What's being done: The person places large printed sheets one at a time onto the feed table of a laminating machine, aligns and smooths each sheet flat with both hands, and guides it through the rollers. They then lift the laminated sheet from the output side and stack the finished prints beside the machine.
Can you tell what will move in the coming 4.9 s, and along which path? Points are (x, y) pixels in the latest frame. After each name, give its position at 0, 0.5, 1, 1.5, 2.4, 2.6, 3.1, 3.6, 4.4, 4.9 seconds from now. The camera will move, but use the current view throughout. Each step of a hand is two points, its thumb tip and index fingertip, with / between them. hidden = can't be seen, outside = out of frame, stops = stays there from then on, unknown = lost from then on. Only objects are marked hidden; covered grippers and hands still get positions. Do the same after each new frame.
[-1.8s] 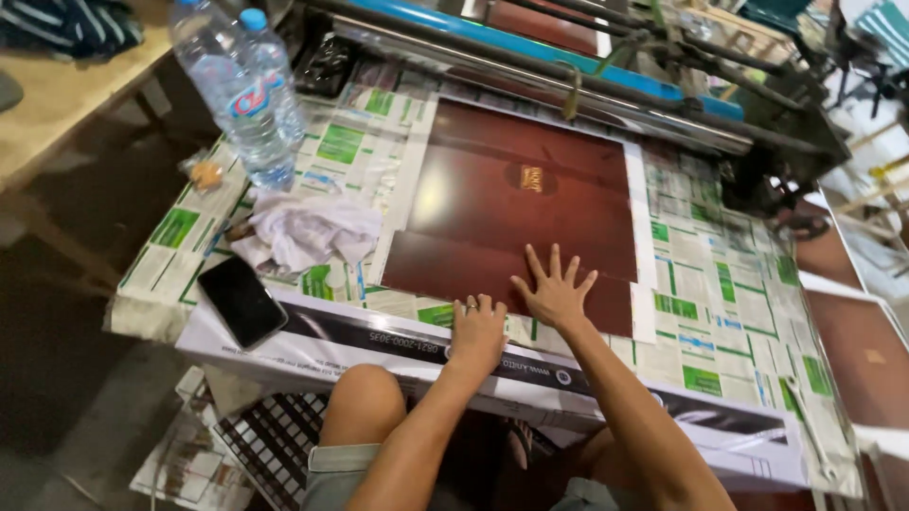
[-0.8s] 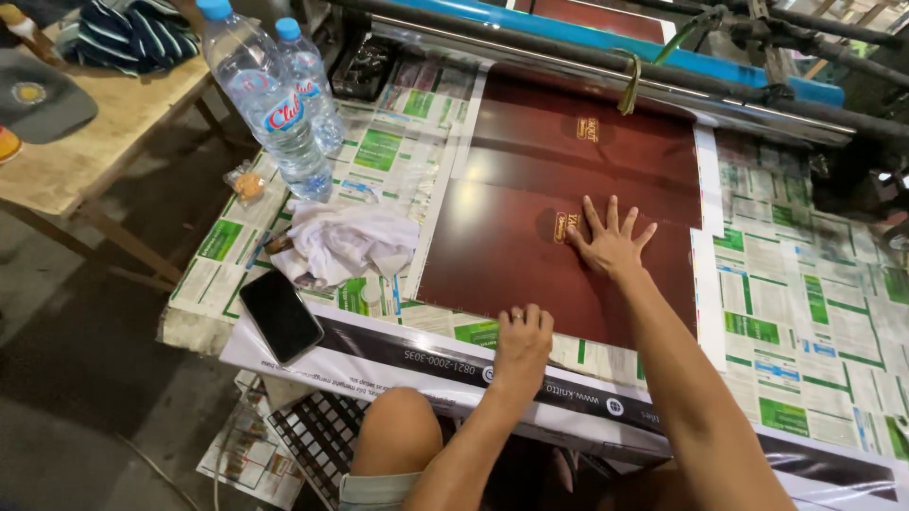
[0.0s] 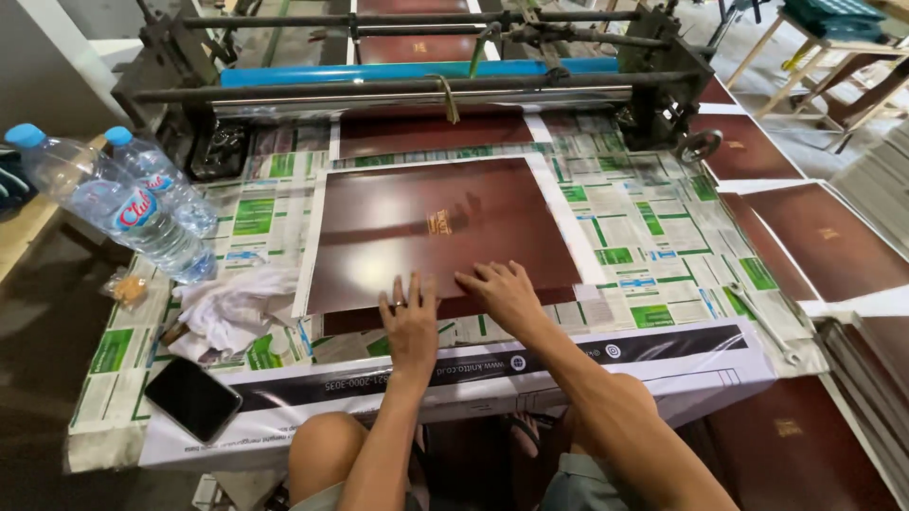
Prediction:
maroon printed sheet with gold logo: (440, 230) (443, 212) (435, 178) (429, 156) (434, 137) (434, 137) hidden hidden hidden hidden
maroon printed sheet with gold logo: (447, 309) (447, 309) (447, 309) (447, 309) (441, 236) (444, 223) (440, 211) (427, 177) (423, 136) (423, 136)
maroon printed sheet with gold logo: hidden hidden hidden hidden hidden (413, 291) (413, 291) (413, 291) (413, 291) (429, 239)
left hand: (436, 299)/(427, 276) (467, 336)/(455, 310) (468, 332)/(457, 313) (462, 320)/(460, 307) (448, 312)/(451, 290) (472, 328)/(470, 307) (472, 338)/(460, 309) (478, 333)/(461, 309) (452, 319)/(449, 290) (444, 307)/(445, 285)
right hand: (484, 290)/(459, 271) (469, 307)/(464, 271) (462, 262)/(466, 232) (458, 234)/(464, 204) (477, 307)/(463, 281) (478, 285)/(466, 265) (468, 305)/(469, 272) (460, 260)/(467, 227) (456, 261)/(463, 224) (483, 309)/(468, 276)

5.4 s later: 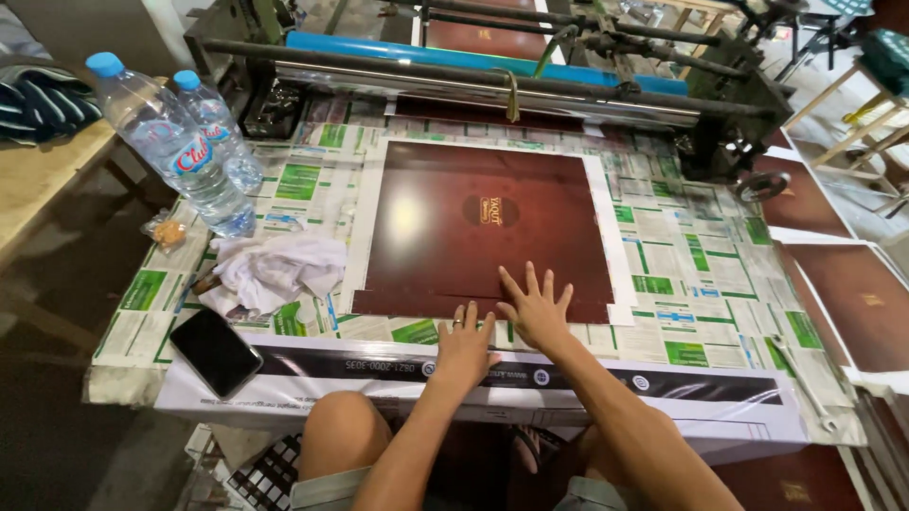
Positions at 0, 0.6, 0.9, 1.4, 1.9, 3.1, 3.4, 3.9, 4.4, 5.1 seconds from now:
maroon printed sheet with gold logo: (490, 217) (481, 175) (481, 159) (482, 142) (489, 133) hidden hidden hidden hidden hidden
maroon printed sheet with gold logo: (454, 305) (454, 305) (454, 305) (454, 305) (475, 229) (482, 171) (482, 160) (482, 141) (494, 124) (494, 124)
maroon printed sheet with gold logo: hidden hidden hidden hidden hidden (441, 235) (441, 235) (441, 235) (484, 236) (495, 216)
left hand: (498, 358)/(490, 312) (505, 367)/(494, 309) (507, 363)/(494, 307) (500, 340)/(491, 302) (471, 309)/(478, 291) (507, 361)/(496, 318) (510, 358)/(497, 320) (497, 341)/(496, 320) (478, 312)/(475, 290) (501, 366)/(489, 312)
right hand: (499, 308)/(500, 270) (492, 269)/(502, 236) (492, 248)/(502, 217) (488, 231)/(503, 200) (504, 333)/(492, 276) (490, 270)/(498, 236) (489, 255)/(499, 221) (486, 236)/(497, 204) (508, 337)/(499, 275) (494, 315)/(495, 279)

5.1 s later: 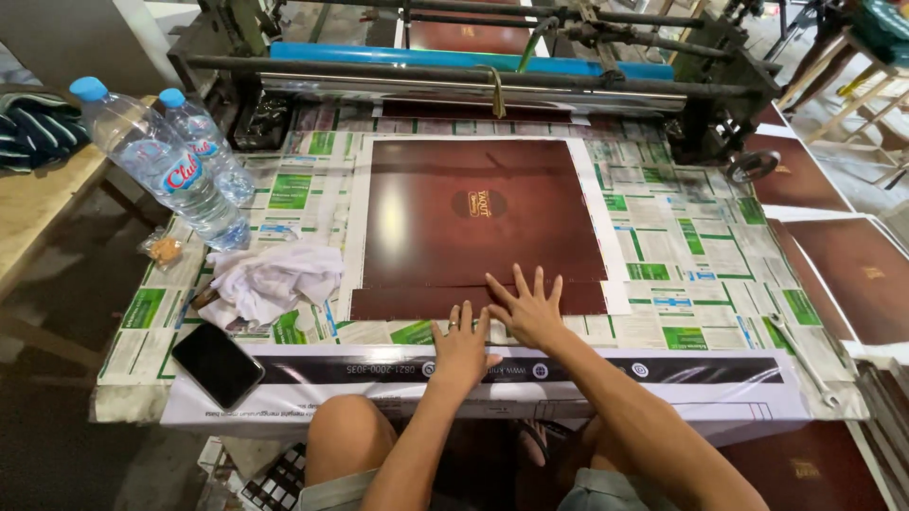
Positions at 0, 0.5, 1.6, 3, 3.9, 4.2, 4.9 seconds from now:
maroon printed sheet with gold logo: (480, 210) (465, 176) (476, 138) hidden hidden hidden hidden
maroon printed sheet with gold logo: (454, 301) (454, 301) (454, 301) (472, 179) (478, 126) stops
maroon printed sheet with gold logo: hidden hidden hidden (470, 286) (470, 286) (474, 236) (481, 215)
left hand: (499, 361)/(484, 308) (503, 368)/(485, 307) (482, 323)/(471, 287) (503, 366)/(485, 309) (482, 321)/(480, 307) (475, 315)/(466, 290) (497, 343)/(490, 312)
right hand: (490, 310)/(489, 275) (483, 273)/(491, 239) (480, 291)/(482, 248) (489, 276)/(494, 241) (479, 254)/(489, 214) (489, 340)/(481, 286) (493, 309)/(488, 275)

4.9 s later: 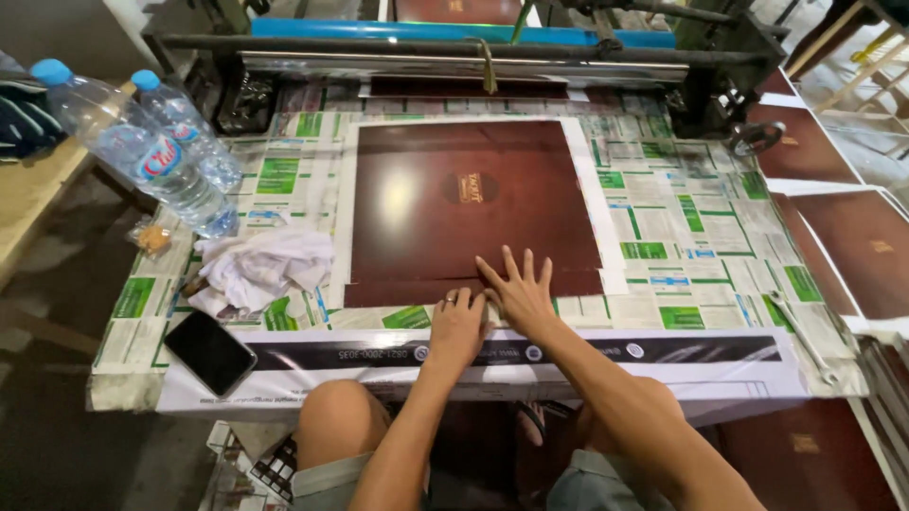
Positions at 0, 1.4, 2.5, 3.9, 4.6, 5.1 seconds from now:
maroon printed sheet with gold logo: (470, 196) (466, 122) (467, 92) hidden hidden hidden
maroon printed sheet with gold logo: (447, 290) (447, 290) (471, 196) (474, 125) (463, 104) hidden
maroon printed sheet with gold logo: hidden hidden (449, 289) (449, 289) (473, 200) (470, 187)
left hand: (491, 325)/(483, 294) (481, 307)/(469, 267) (491, 340)/(479, 292) (491, 321)/(483, 291) (499, 314)/(495, 290) (493, 336)/(482, 300)
right hand: (487, 291)/(480, 257) (473, 210)/(480, 179) (484, 298)/(485, 260) (478, 217)/(488, 186) (513, 258)/(503, 233) (486, 299)/(484, 261)

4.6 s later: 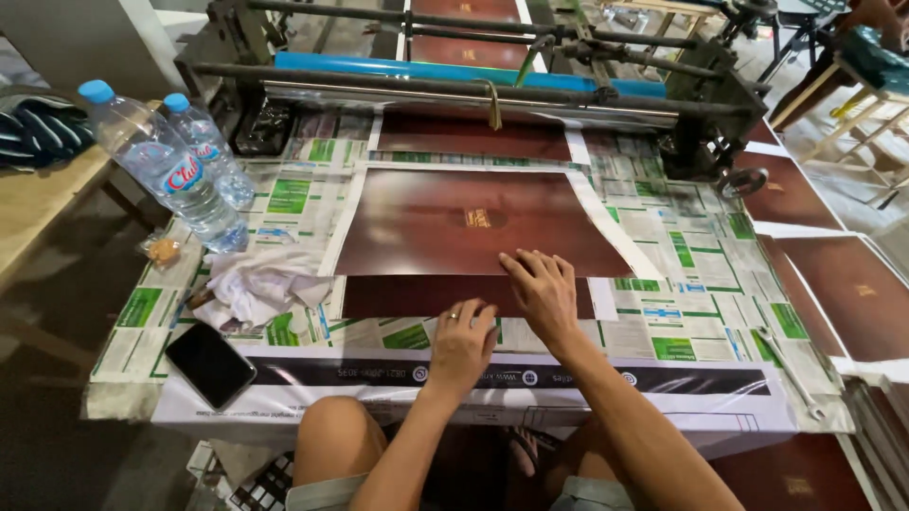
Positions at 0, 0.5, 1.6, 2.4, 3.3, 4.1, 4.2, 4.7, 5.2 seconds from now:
maroon printed sheet with gold logo: (477, 221) (474, 211) (472, 150) (470, 137) (470, 137) hidden hidden hidden hidden
maroon printed sheet with gold logo: (454, 295) (454, 295) (454, 295) (473, 252) (478, 216) (479, 169) (479, 168) (492, 148) (492, 148)
left hand: (497, 331)/(494, 308) (491, 355)/(481, 320) (495, 341)/(484, 308) (476, 338)/(469, 305) (504, 328)/(494, 305) (509, 383)/(496, 342) (510, 384)/(496, 341) (502, 380)/(500, 339) (478, 369)/(475, 331)
right hand: (513, 279)/(504, 254) (485, 319)/(484, 282) (481, 232)/(493, 203) (490, 333)/(483, 296) (506, 285)/(488, 264) (503, 233)/(482, 215) (503, 229)/(482, 210) (517, 289)/(514, 276) outside

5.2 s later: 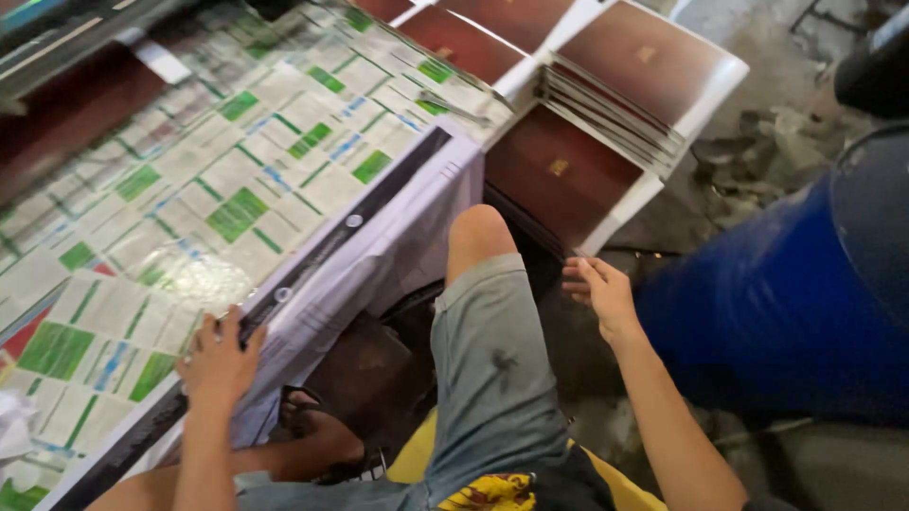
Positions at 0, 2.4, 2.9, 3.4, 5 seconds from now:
stack of maroon printed sheets: (648, 62) (648, 62) (640, 77) (632, 91) (728, 226)
left hand: (262, 332)/(231, 308) (300, 347)/(301, 335) unknown

